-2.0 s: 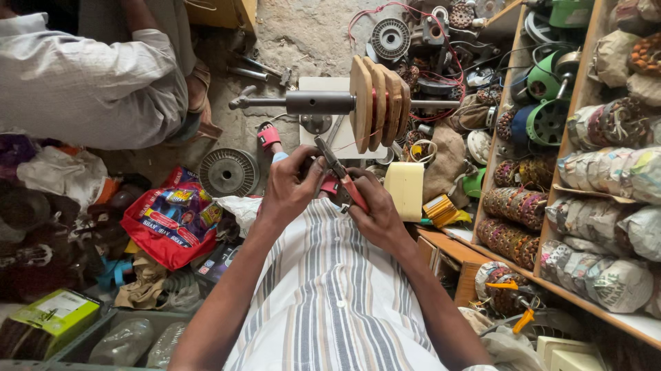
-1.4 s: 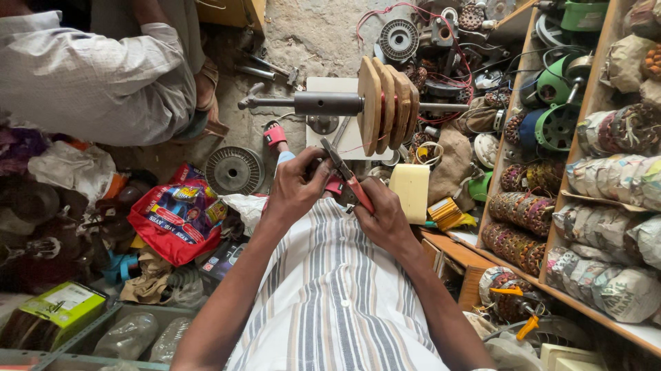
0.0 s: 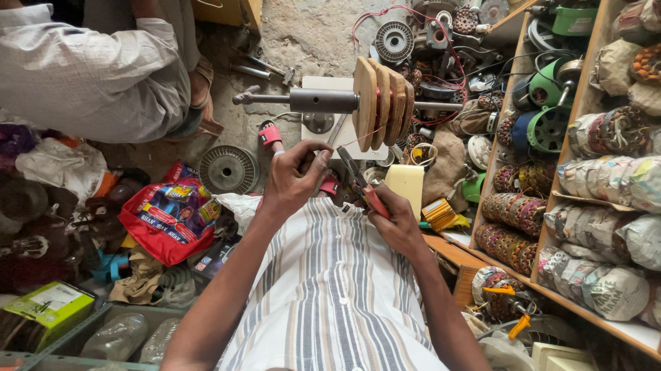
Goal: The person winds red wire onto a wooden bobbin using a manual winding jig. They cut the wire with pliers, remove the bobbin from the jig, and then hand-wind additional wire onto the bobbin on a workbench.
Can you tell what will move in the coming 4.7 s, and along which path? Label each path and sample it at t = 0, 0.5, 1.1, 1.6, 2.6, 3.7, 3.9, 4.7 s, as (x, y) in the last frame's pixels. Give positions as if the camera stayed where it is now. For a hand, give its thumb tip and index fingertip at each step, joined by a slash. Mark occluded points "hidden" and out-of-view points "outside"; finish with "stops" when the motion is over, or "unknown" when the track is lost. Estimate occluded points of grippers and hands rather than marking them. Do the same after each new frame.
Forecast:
red-handled pliers: (364, 185) (362, 185) (364, 185) (368, 191) (403, 203) (370, 162) (369, 154) (364, 122)
steel open-ended wrench: (337, 130) (337, 130) (337, 130) (337, 130) (337, 130) hidden hidden (359, 97)
left hand: (327, 156)/(329, 151) (327, 156)/(329, 153) (328, 156)/(331, 153) (340, 162)/(341, 156) (323, 162)/(324, 157) (267, 163)/(273, 153) (250, 208)/(252, 199) (188, 155)/(190, 156)
right hand: (374, 213)/(365, 199) (371, 214)/(361, 197) (371, 216)/(361, 194) (381, 226)/(375, 214) (410, 226)/(407, 209) (368, 174)/(373, 167) (351, 150)/(357, 140) (352, 141)/(358, 138)

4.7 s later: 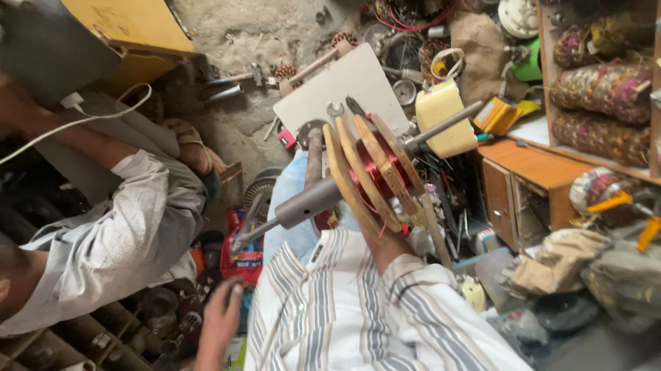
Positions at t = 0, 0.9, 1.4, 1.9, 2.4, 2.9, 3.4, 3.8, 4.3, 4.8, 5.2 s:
steel open-ended wrench: (342, 129) (449, 189) (430, 175) (423, 170) (415, 117) (409, 77) (460, 75) (504, 177) (434, 167) (430, 174) (389, 77)
wooden bobbin wound with red wire: (372, 173) (372, 173) (369, 168) (365, 149) (371, 156) (374, 164) (377, 168) (372, 171) stops
metal crank handle and spindle: (242, 241) (236, 234) (238, 237) (234, 224) (236, 230) (240, 242) (242, 243) (233, 237) (233, 239) (234, 242) (238, 246)
metal hex nut: (411, 145) (411, 145) hidden hidden hidden (407, 118) (409, 138) (409, 138) (406, 137) (407, 128) (405, 125)
left hand: (234, 290)/(235, 281) (266, 233)/(269, 226) (266, 233)/(267, 222) (255, 212)/(273, 222) (265, 229)/(280, 238) (256, 221)/(256, 223) (237, 202)/(257, 205) (224, 184)/(236, 182) (223, 187)/(241, 185) (229, 193)/(253, 197) (241, 197)/(258, 198)
right hand: (361, 146)/(365, 136) (471, 235)/(472, 220) (461, 237)/(468, 231) (442, 219)/(448, 219) (396, 162)/(396, 152) (429, 98)/(415, 94) (461, 102)/(462, 106) (533, 213)/(523, 161) (478, 215)/(455, 169) (438, 199)/(443, 187) (364, 62)/(371, 57)

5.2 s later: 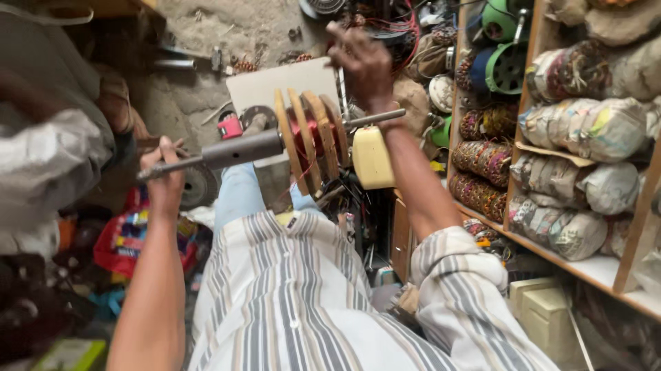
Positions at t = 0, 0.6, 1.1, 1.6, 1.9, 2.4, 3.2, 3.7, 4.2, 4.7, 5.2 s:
steel open-ended wrench: (342, 82) (345, 135) (347, 178) (342, 185) hidden hidden hidden hidden hidden hidden hidden
wooden bobbin wound with red wire: (311, 138) (311, 138) (311, 138) (311, 138) (311, 138) (311, 138) (311, 138) (311, 138) (304, 125) (304, 120) (309, 103)
left hand: (169, 133)/(186, 145) (165, 135)/(183, 149) (163, 137)/(181, 150) (178, 170)/(156, 158) (187, 270)/(182, 265) (187, 276)/(183, 271) (202, 263)/(198, 258) (238, 242)/(236, 236) (392, 126)/(386, 120) (343, 135)/(332, 113) (348, 129)/(337, 113)
right hand: (326, 53)/(333, 51) (428, 85)/(421, 82) (338, 179)/(337, 182) (343, 190)/(350, 186) (299, 167)/(306, 159) (296, 146)/(306, 131) (288, 140)/(304, 133) (281, 151)/(294, 144) (399, 130)/(405, 119) (358, 117)/(354, 117) (358, 110)/(354, 106)

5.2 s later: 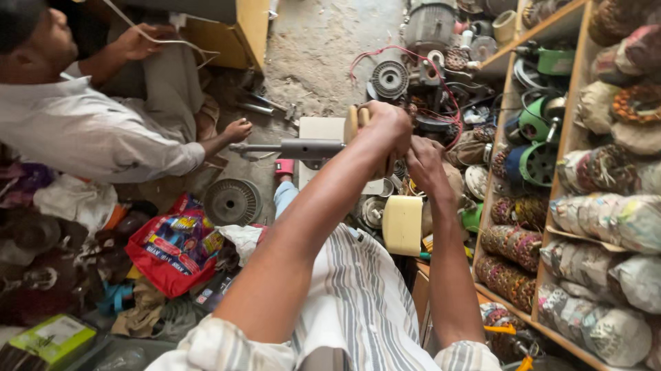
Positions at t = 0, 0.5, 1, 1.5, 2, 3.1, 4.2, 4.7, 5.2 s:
wooden bobbin wound with red wire: (367, 134) (364, 133) (345, 151) (351, 153) hidden (322, 149) (351, 155) (359, 143) hidden
long red insulated cable: (451, 98) (451, 98) (451, 98) (451, 98) (446, 149) (434, 87) (203, 58) stops
left hand: (395, 154)/(389, 144) (395, 153)/(387, 145) (388, 154)/(377, 140) (405, 153)/(397, 141) (400, 156)/(394, 147) (370, 157)/(367, 145) (396, 141)/(392, 132) (393, 144)/(382, 141) unknown
right hand: (405, 146)/(402, 144) (403, 146)/(399, 143) (411, 157)/(414, 138) (408, 207)/(408, 205) (415, 157)/(419, 155) (388, 48)/(386, 39) (317, 86)/(321, 83) (399, 153)/(395, 143) (415, 131)/(401, 133)

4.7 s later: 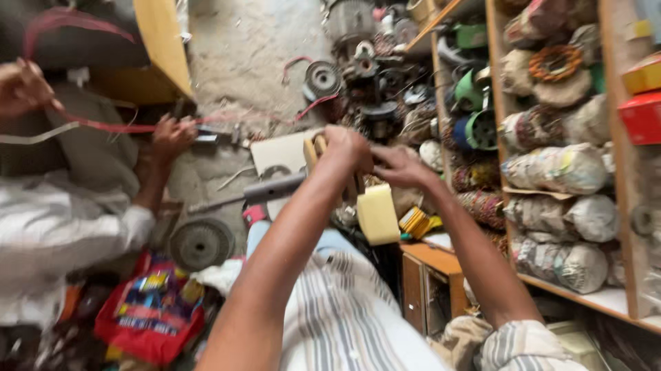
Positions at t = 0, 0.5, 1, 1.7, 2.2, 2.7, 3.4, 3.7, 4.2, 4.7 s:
right hand: (371, 167)/(365, 158) (381, 144)/(367, 147) (375, 147)/(364, 155) (383, 145)/(368, 158) (397, 136)/(375, 152) (408, 131)/(382, 160) (408, 123)/(394, 155) (370, 140)/(376, 165) (381, 135)/(382, 165) (414, 124)/(388, 153)

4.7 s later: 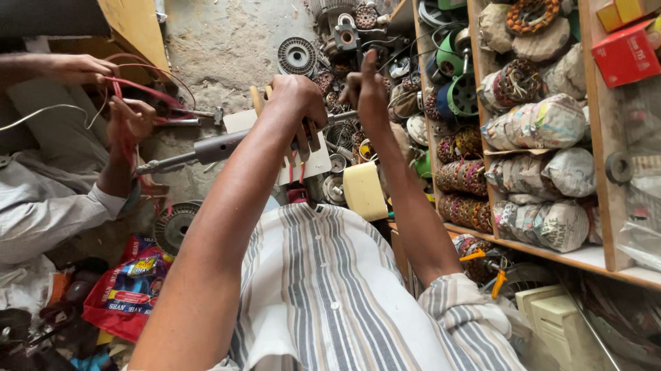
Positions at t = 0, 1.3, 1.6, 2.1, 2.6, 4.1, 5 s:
right hand: (366, 65)/(346, 103) (361, 46)/(352, 78) (339, 71)/(351, 110) (359, 54)/(351, 93) (344, 67)/(351, 100) (348, 70)/(350, 99) (371, 58)/(369, 94)

